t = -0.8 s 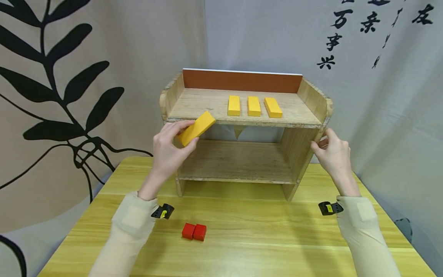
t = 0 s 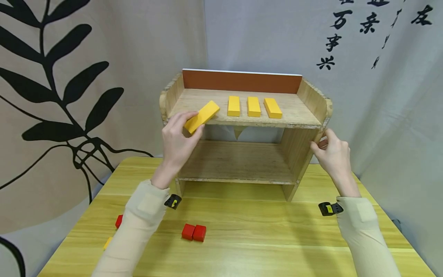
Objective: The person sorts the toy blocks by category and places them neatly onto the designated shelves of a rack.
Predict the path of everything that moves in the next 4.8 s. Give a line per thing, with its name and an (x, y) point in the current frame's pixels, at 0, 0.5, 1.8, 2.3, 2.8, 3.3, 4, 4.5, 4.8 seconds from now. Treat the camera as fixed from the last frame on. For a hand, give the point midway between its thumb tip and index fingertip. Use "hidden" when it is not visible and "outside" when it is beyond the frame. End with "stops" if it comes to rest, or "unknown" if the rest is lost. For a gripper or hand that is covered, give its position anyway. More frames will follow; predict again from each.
yellow rectangular block: (202, 117) (205, 114) (208, 108) (213, 105) stops
left hand: (196, 119) (200, 116) (210, 125) (215, 125) (215, 125) (214, 126) (203, 146) (172, 179) (157, 199)

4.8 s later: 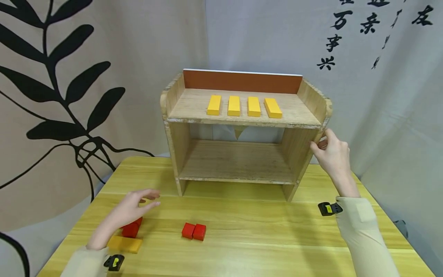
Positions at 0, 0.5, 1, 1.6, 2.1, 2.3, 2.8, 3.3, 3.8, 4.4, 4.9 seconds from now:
yellow rectangular block: (125, 245) (125, 245) (125, 245) (128, 241) (140, 235) (140, 236) (142, 225) (147, 209) (156, 192) (166, 169) (174, 150)
left hand: (158, 198) (140, 225) (125, 238) (130, 241) (141, 237) (138, 238) (141, 228) (145, 211) (152, 194) (161, 171) (169, 151)

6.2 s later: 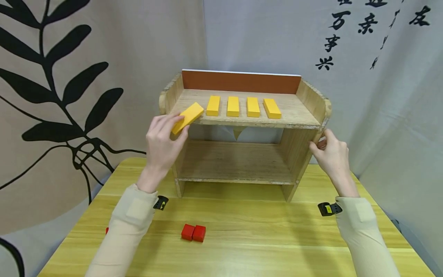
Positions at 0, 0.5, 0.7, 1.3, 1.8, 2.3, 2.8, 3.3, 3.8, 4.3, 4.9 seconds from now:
yellow rectangular block: (187, 118) (189, 114) (189, 114) (191, 112) (194, 107) stops
red cube: (188, 232) (188, 232) (188, 232) (188, 232) (188, 232) (188, 232) (188, 232) (188, 232) (188, 232) (188, 231) (191, 221)
left hand: (181, 121) (184, 118) (184, 120) (184, 122) (193, 123) (197, 122) (192, 153) (193, 197) (190, 227) (186, 233) (190, 222)

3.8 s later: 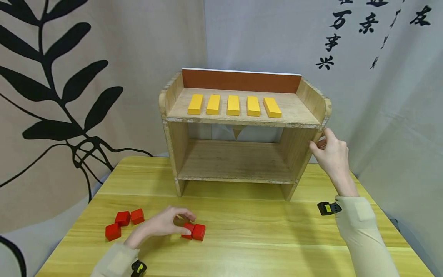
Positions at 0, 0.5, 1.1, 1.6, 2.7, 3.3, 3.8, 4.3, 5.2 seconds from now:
red cube: (188, 230) (188, 230) (191, 220) (204, 208) (242, 178) (250, 176) (251, 173) (261, 170) (265, 168)
left hand: (189, 225) (186, 232) (190, 221) (203, 209) (239, 178) (246, 176) (246, 176) (257, 178) (263, 179)

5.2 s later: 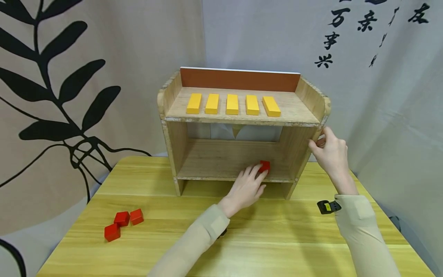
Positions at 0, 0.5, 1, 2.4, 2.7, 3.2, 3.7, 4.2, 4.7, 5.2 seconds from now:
red cube: (202, 234) (202, 234) (202, 234) (206, 226) (215, 217) (229, 194) (237, 177) (241, 175) (244, 172) (249, 167)
left hand: (262, 178) (245, 189) (219, 213) (206, 226) (215, 215) (227, 194) (235, 177) (239, 176) (240, 174) (246, 173)

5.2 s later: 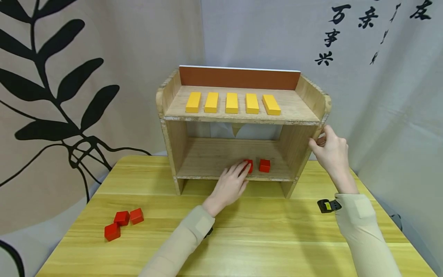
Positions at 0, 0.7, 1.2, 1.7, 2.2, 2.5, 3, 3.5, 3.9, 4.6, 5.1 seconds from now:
red cube: (136, 215) (136, 215) (136, 215) (136, 215) (136, 215) (136, 215) (137, 216) (137, 215) (148, 208) (188, 193) (209, 181)
left hand: (246, 172) (248, 173) (238, 178) (206, 187) (164, 195) (147, 201) (138, 213) (137, 215) (148, 208) (187, 192) (208, 180)

